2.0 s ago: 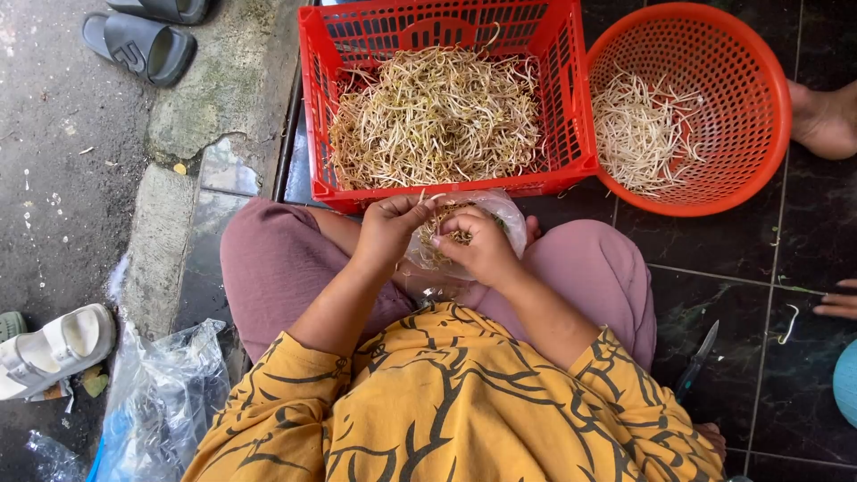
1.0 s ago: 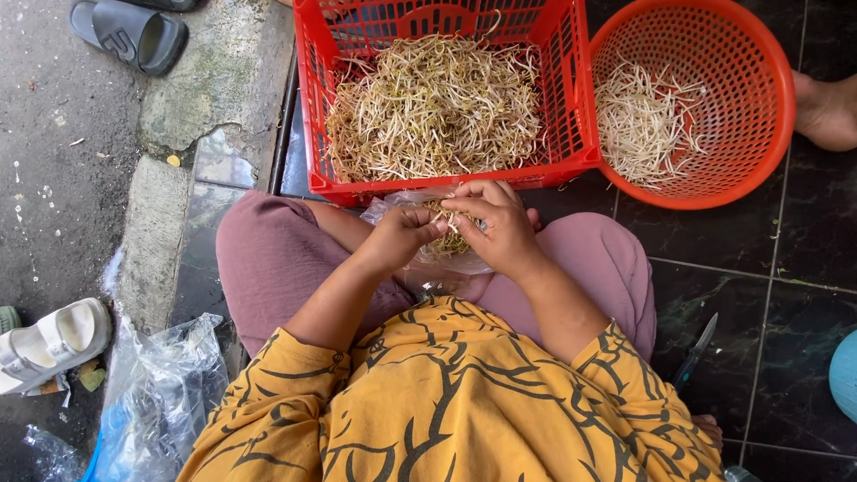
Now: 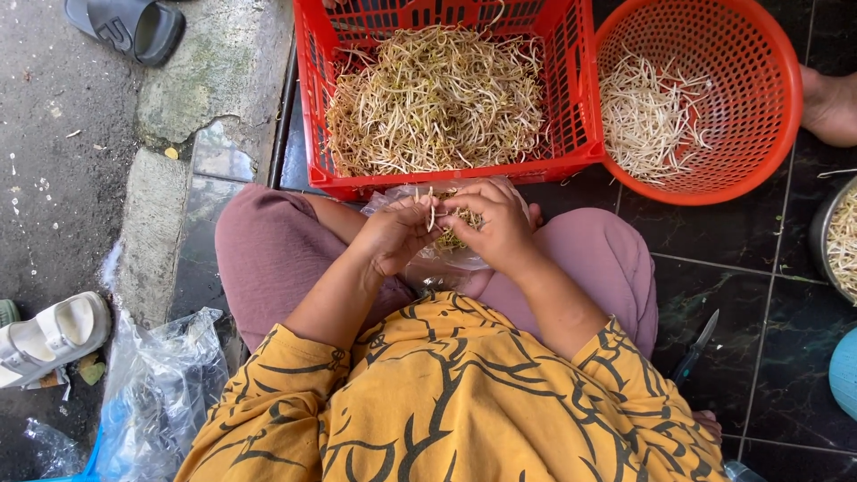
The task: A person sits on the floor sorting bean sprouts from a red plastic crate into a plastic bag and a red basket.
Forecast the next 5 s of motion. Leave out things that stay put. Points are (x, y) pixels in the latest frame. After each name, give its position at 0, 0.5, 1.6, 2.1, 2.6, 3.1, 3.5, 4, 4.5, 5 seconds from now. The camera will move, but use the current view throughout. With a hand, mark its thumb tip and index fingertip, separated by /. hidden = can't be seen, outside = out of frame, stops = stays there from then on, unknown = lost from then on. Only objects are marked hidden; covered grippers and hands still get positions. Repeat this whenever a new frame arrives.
left hand: (427, 196)/(434, 201) (428, 199)/(432, 208) (435, 199)/(437, 201) (433, 201)/(435, 199) (435, 203)/(437, 203) (425, 195)/(428, 194) (430, 201)/(433, 200) (425, 205)/(425, 196) (396, 185)/(449, 188) (405, 192)/(455, 202)
right hand: (451, 219)/(445, 206) (455, 212)/(458, 215) (444, 220)/(446, 215) (457, 216)/(457, 215) (448, 218)/(445, 207) (477, 218)/(459, 210) (462, 216)/(461, 201) (482, 209)/(465, 197) (454, 217)/(450, 207) (442, 222)/(441, 217)

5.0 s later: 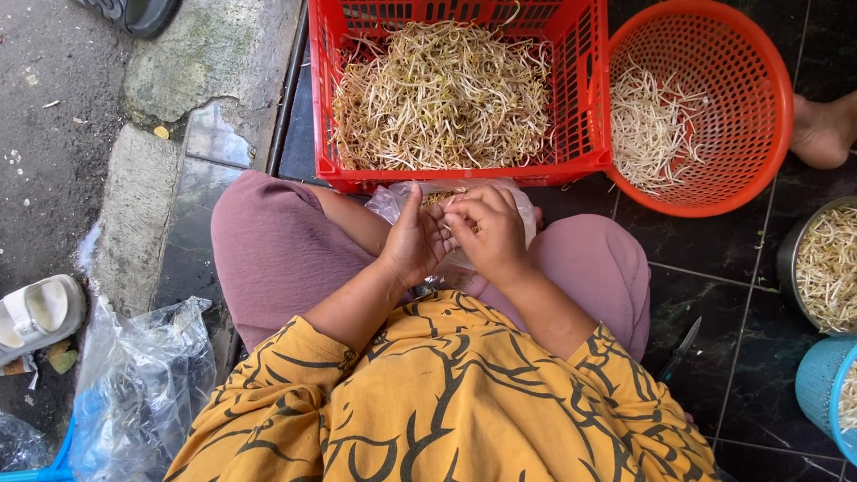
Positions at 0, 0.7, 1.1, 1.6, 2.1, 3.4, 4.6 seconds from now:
red rectangular plastic crate: (459, 79) (459, 79) (459, 79) (459, 79) (459, 79) (459, 79) (443, 88)
left hand: (411, 184)/(460, 198) (453, 210)/(449, 205) (438, 196)/(457, 188) (412, 183)/(463, 200) (398, 174)/(462, 189) (377, 109)/(395, 101) (288, 80)/(278, 64)
right hand: (450, 217)/(449, 212) (483, 204)/(481, 202) (486, 210)/(483, 200) (458, 230)/(449, 208) (448, 232)/(449, 210) (500, 250)/(495, 232) (410, 96)/(404, 75)

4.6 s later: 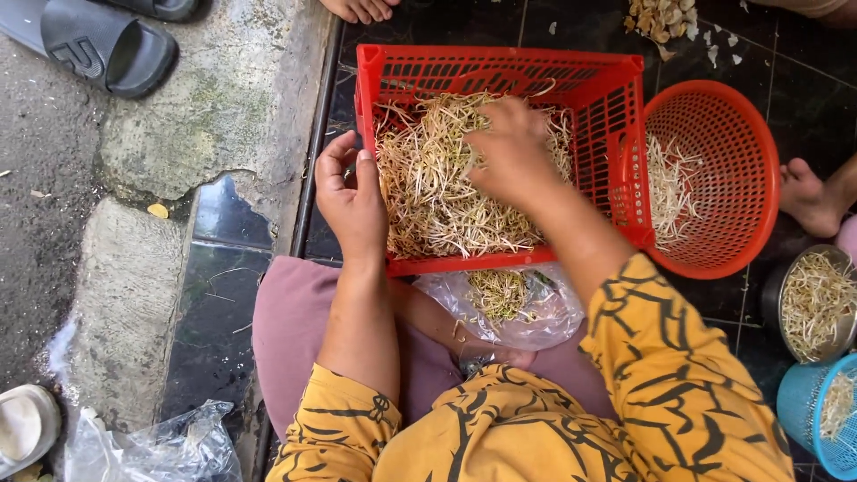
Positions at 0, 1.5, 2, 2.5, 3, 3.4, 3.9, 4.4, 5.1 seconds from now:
large clump of bean sprouts: (462, 174) (459, 170) (465, 164) (460, 167) (455, 169) (465, 155) (469, 170) (469, 170) hidden
left hand: (364, 155)/(353, 138) (368, 159)/(361, 144) (366, 159)/(358, 142) (371, 162)/(362, 146) (368, 161)/(361, 145) (374, 161)/(367, 146) (382, 159)/(373, 141) (382, 164)/(372, 143) (514, 226)/(503, 193)
right hand: (476, 169)/(466, 146) (412, 216)/(409, 187) (493, 171)/(502, 143) (385, 216)/(393, 186) (406, 204)/(411, 176) (478, 189)/(490, 148) (539, 209)/(542, 190) (488, 183)/(491, 178) (521, 197)/(515, 193)

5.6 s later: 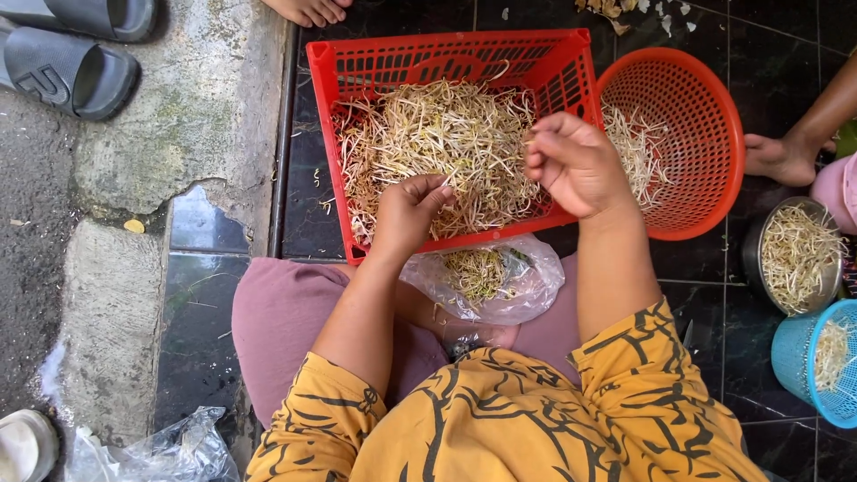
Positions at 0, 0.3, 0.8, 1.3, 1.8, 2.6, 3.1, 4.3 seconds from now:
small bunch of bean sprouts: (446, 185) (443, 186) (445, 186) (450, 178) (442, 181) (444, 195) (433, 186) (422, 162)
left hand: (450, 192)/(450, 188) (441, 189)/(447, 190) (443, 193)/(444, 195) (448, 184)/(446, 178) (447, 182)/(445, 180) (447, 197)/(445, 204) (441, 187)/(441, 197) (427, 167)/(435, 177)
right hand: (541, 136)/(538, 125) (503, 164)/(490, 162) (463, 179)/(458, 172) (457, 174)/(454, 171) (447, 174)/(445, 172) (456, 191)/(449, 184) (463, 172)/(457, 170) (461, 156)/(460, 157)

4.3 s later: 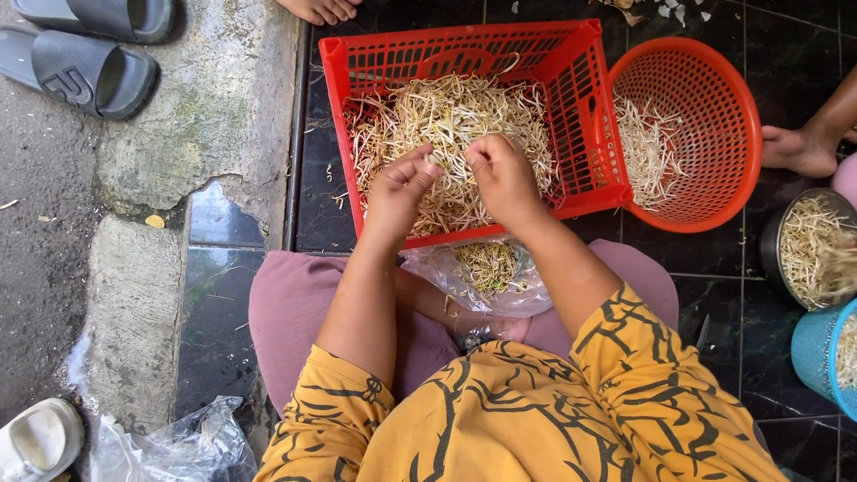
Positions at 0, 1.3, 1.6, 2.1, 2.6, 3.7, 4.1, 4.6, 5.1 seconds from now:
small bunch of bean sprouts: (430, 161) (461, 213) (475, 239) (484, 245) (473, 236) (442, 206) (480, 224) (495, 247) (492, 265)
left hand: (434, 166)/(443, 176) (428, 179)/(435, 180) (462, 216)/(469, 220) (465, 222)/(475, 224) (456, 217)/(467, 219) (466, 203)/(459, 197) (491, 222)/(489, 223) (510, 260)/(503, 258) (488, 284)/(479, 283)
right hand: (469, 154)/(468, 155) (487, 209)/(487, 205) (515, 257)/(515, 258) (493, 266)/(494, 260) (505, 270)/(506, 261) (511, 174)/(505, 168) (503, 249)/(496, 240) (525, 260)/(514, 255) (510, 270)/(510, 269)

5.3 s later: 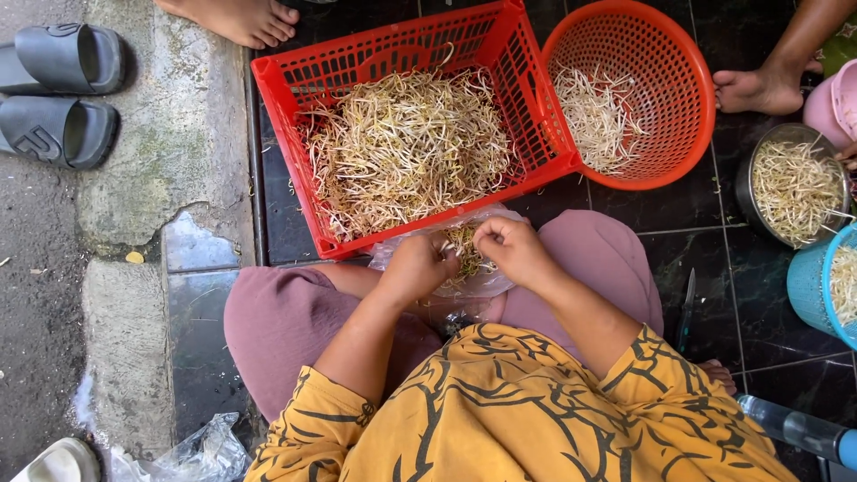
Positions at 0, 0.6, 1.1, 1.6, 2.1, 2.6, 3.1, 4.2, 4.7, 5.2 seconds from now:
small bunch of bean sprouts: (447, 248) (388, 200) (426, 204) (434, 213) (438, 218) (439, 221) (348, 194) (405, 204) (426, 218) (439, 232)
left hand: (455, 262)/(448, 267) (399, 206)/(402, 198) (434, 204)/(432, 198) (446, 207)/(440, 221) (449, 210)/(452, 218) (457, 220)/(458, 220) (364, 198)/(362, 177) (413, 191)/(417, 203) (443, 220)/(435, 239) (446, 248)/(439, 257)
right hand: (480, 246)/(472, 245) (436, 154)/(436, 151) (451, 196)/(451, 195) (453, 249)/(449, 244) (446, 246)/(452, 244) (463, 238)/(461, 241) (475, 267)/(468, 260) (439, 204)/(434, 198) (475, 209)/(469, 208) (466, 195)/(466, 197)

